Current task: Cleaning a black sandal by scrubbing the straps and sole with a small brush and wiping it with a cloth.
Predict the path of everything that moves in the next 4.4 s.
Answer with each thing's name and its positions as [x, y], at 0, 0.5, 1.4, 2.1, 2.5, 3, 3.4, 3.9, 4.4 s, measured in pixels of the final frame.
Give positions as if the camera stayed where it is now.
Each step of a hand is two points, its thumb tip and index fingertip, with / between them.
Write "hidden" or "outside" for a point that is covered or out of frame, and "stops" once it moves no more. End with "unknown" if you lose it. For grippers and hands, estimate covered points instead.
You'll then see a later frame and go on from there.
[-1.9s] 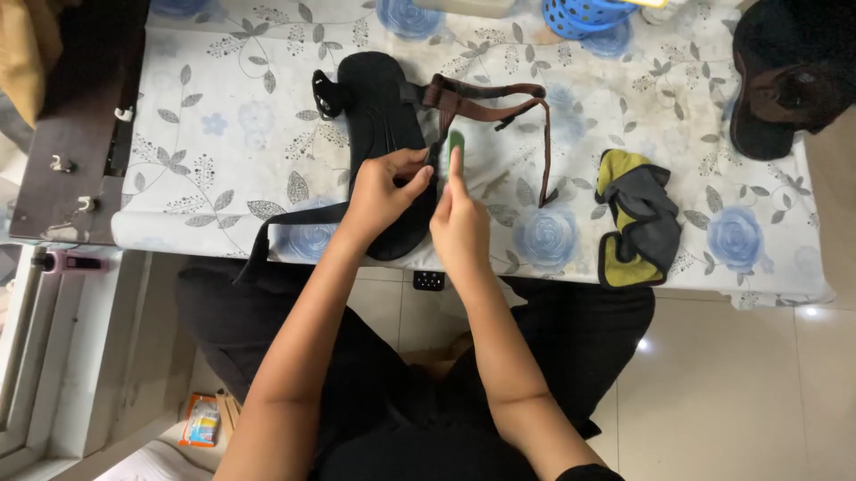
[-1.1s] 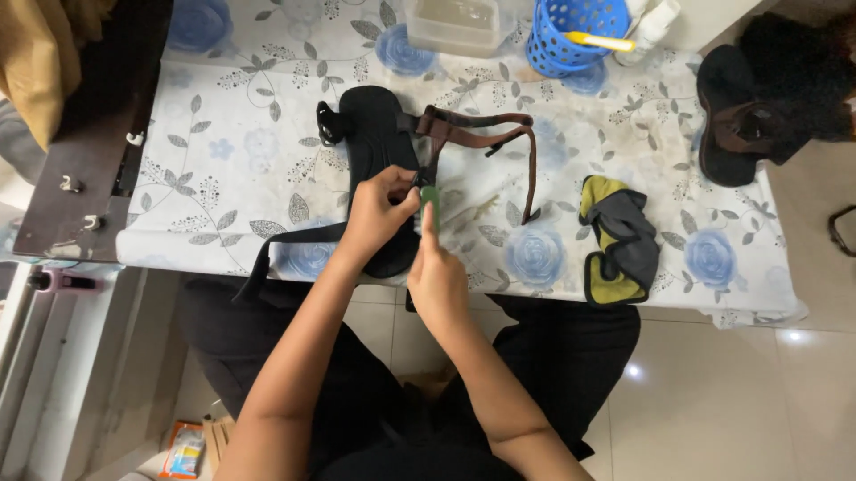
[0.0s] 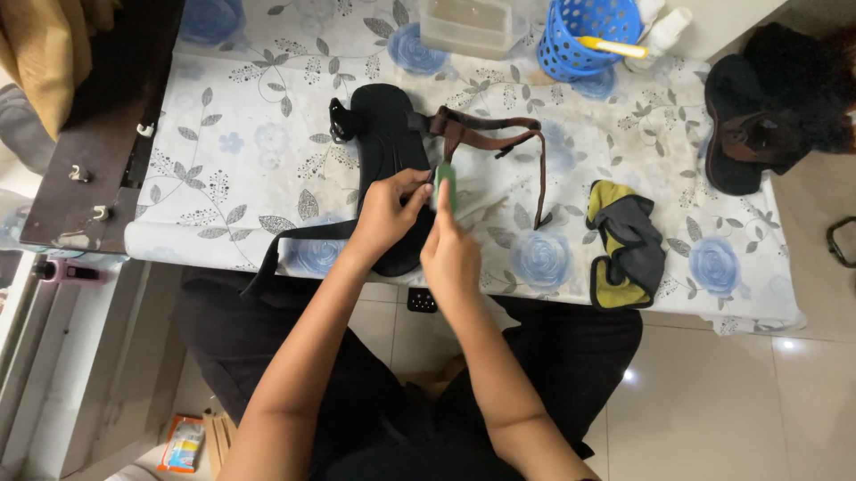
small green scrub brush: [445, 187] [449, 185] [452, 203] [459, 172] [450, 194] [446, 193] [443, 209] stops
right hand: [437, 224]/[442, 180] [438, 222]/[446, 178] [452, 239]/[457, 197] [451, 205]/[462, 162] [441, 230]/[447, 185] [434, 230]/[443, 184] [438, 249]/[439, 205] [437, 246]/[440, 202] [436, 245]/[442, 199]

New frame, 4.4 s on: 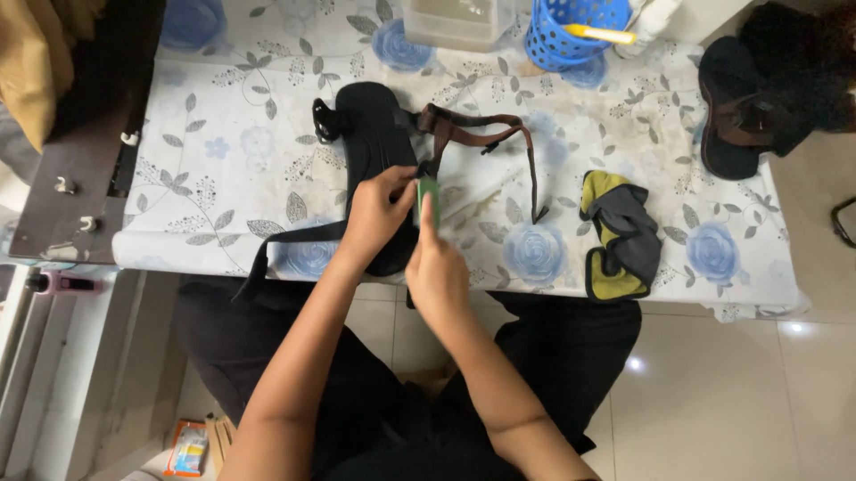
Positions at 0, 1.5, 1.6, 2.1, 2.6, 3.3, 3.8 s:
small green scrub brush: [427, 199] [427, 205] [428, 182] [435, 189] [441, 198] [434, 153] [428, 155]
left hand: [412, 181]/[415, 170] [416, 171]/[417, 168] [413, 171]/[416, 170] [417, 173]/[414, 172] [430, 184]/[418, 170] [414, 195]/[406, 184] [414, 193]/[404, 183]
right hand: [422, 241]/[426, 193] [420, 249]/[424, 200] [423, 224]/[428, 176] [427, 230]/[432, 183] [432, 235]/[438, 192] [439, 181]/[441, 140] [437, 191]/[434, 143]

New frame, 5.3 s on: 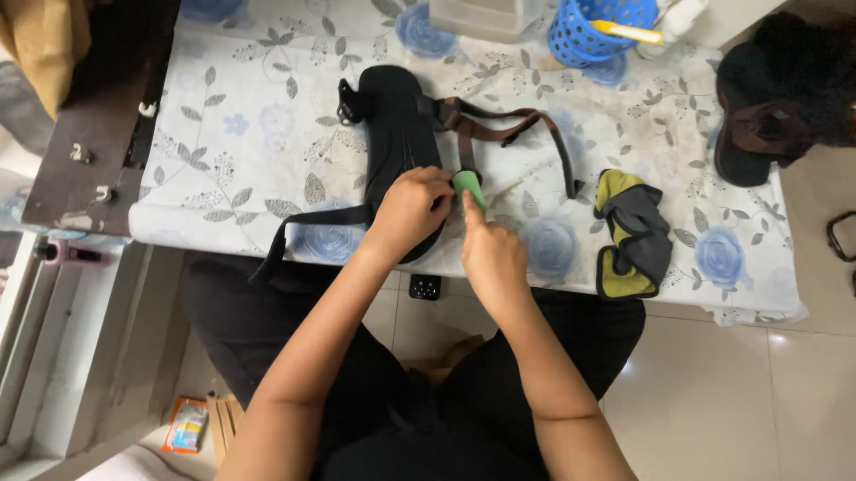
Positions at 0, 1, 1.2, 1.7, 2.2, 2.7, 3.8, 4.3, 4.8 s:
black sandal with brown straps: [401, 159] [409, 167] [407, 167] [399, 167] [402, 164] [411, 152] [428, 185] [413, 180] [402, 163]
small green scrub brush: [469, 190] [446, 210] [464, 162] [463, 159] [484, 161] [539, 88] outside stops
yellow and grey cloth: [633, 234] [633, 234] [633, 234] [633, 234] [633, 234] [633, 234] [605, 213] [489, 242] [526, 200]
left hand: [447, 197]/[451, 195] [396, 175]/[400, 136] [397, 168]/[397, 138] [414, 178]/[426, 156] [436, 188]/[443, 168] [449, 179]/[450, 162] [383, 199]/[393, 166] [411, 172]/[415, 133] [469, 208]/[460, 140]
right hand: [471, 228]/[466, 198] [449, 244]/[446, 215] [463, 186]/[462, 164] [462, 183]/[459, 160] [479, 181]/[474, 159] [572, 81]/[549, 83] [591, 196]/[628, 173] [415, 251]/[427, 245] [470, 196]/[476, 181]

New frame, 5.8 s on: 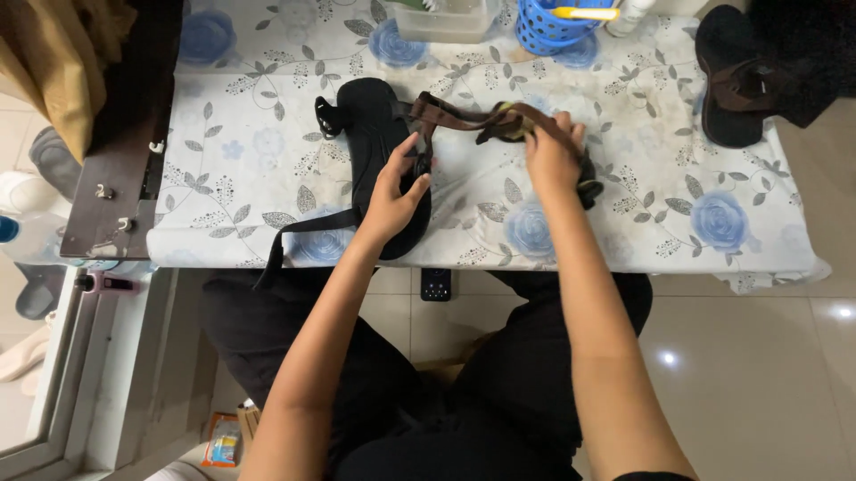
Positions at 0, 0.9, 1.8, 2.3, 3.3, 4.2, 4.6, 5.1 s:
black sandal with brown straps: [383, 164] [382, 162] [382, 168] [382, 168] [377, 166] [369, 130] [371, 153] [370, 153]
yellow and grey cloth: [555, 150] [485, 227] [472, 178] [449, 186] [479, 211] [646, 169] stops
left hand: [425, 175]/[418, 131] [413, 156]/[415, 131] [404, 152]/[424, 140] [425, 160]/[439, 168] [404, 152]/[395, 129] [410, 205]/[405, 150] [269, 214]/[246, 177] [268, 204]/[277, 188]
right hand: [529, 137]/[539, 136] [409, 223]/[414, 218] [470, 164]/[467, 161] [445, 187]/[431, 174] [483, 241]/[468, 233] [524, 147]/[535, 101] [550, 159]/[544, 148] [554, 157]/[551, 138]

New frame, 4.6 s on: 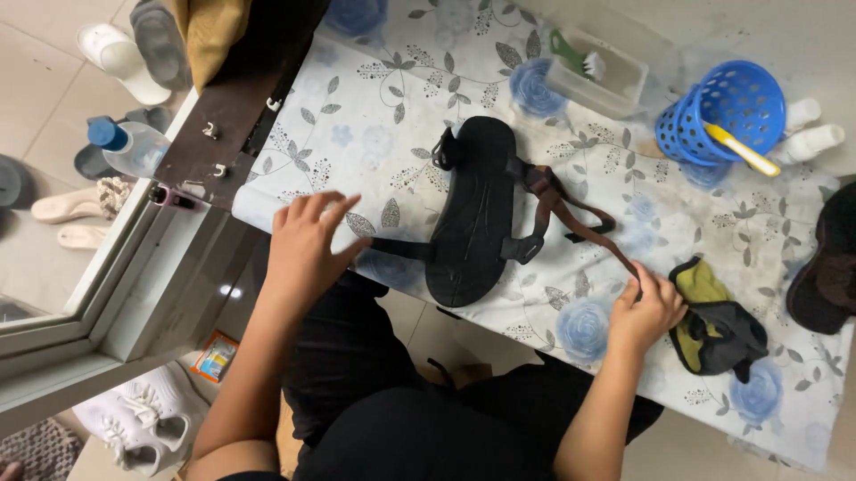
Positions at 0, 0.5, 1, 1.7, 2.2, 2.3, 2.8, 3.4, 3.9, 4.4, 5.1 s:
black sandal with brown straps: [473, 211] [473, 211] [464, 205] [471, 209] [469, 207] [467, 207] [476, 208] [489, 214] [508, 223] [508, 221] [485, 215]
left hand: [362, 244]/[356, 201] [367, 239]/[383, 230] [352, 247]/[355, 226] [469, 169]/[447, 136] [525, 276]/[532, 221] [521, 266]/[530, 216] [513, 259]/[537, 243] [592, 272]/[613, 271] [474, 188]/[494, 188] [549, 320]/[592, 298] [554, 277]/[578, 264]
right hand: [632, 279]/[633, 267] [637, 277]/[644, 262] [622, 290]/[634, 271] [627, 139]/[634, 115] [579, 249]/[586, 234] [583, 247]/[586, 238] [638, 224]/[638, 211] [608, 253]/[607, 231] [674, 245]/[672, 212] [520, 115]/[531, 55] [566, 313]/[597, 296]

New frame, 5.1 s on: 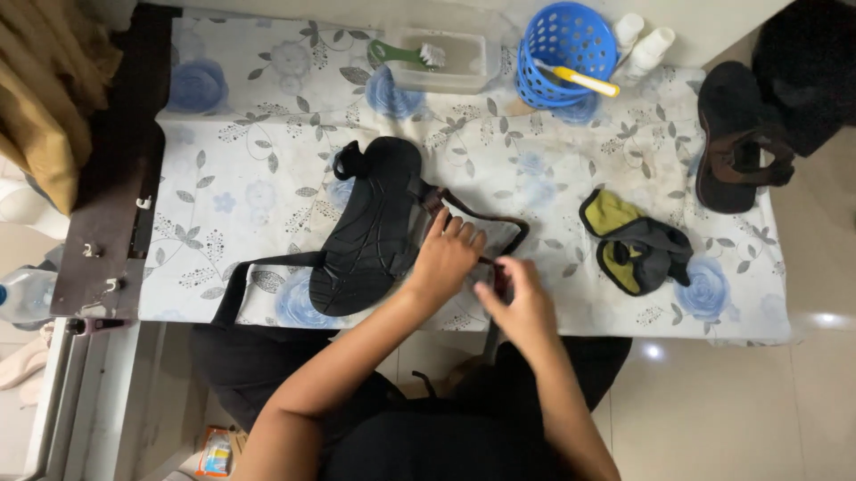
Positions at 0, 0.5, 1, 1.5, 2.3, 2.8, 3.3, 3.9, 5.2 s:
black sandal with brown straps: [372, 227] [367, 231] [356, 234] [362, 229] [360, 223] [358, 222] [354, 217] [348, 221] [358, 220]
small green scrub brush: [409, 55] [409, 55] [409, 55] [409, 55] [409, 55] [409, 55] [436, 24] [464, 44] [553, 250]
left hand: [464, 258]/[479, 237] [456, 220]/[456, 214] [287, 184]/[276, 177] [488, 283]/[495, 278] [478, 243]/[465, 180] [433, 223]/[447, 181] [436, 202]/[433, 162] [465, 216]/[467, 177] [475, 227]/[476, 227]
right hand: [475, 289]/[497, 262] [533, 285]/[551, 244] [346, 294]/[356, 254] [505, 208]/[500, 189] [519, 265]/[514, 240] [403, 68]/[408, 18] [446, 49]/[432, 31] [470, 60]/[489, 82] [551, 271]/[571, 253]

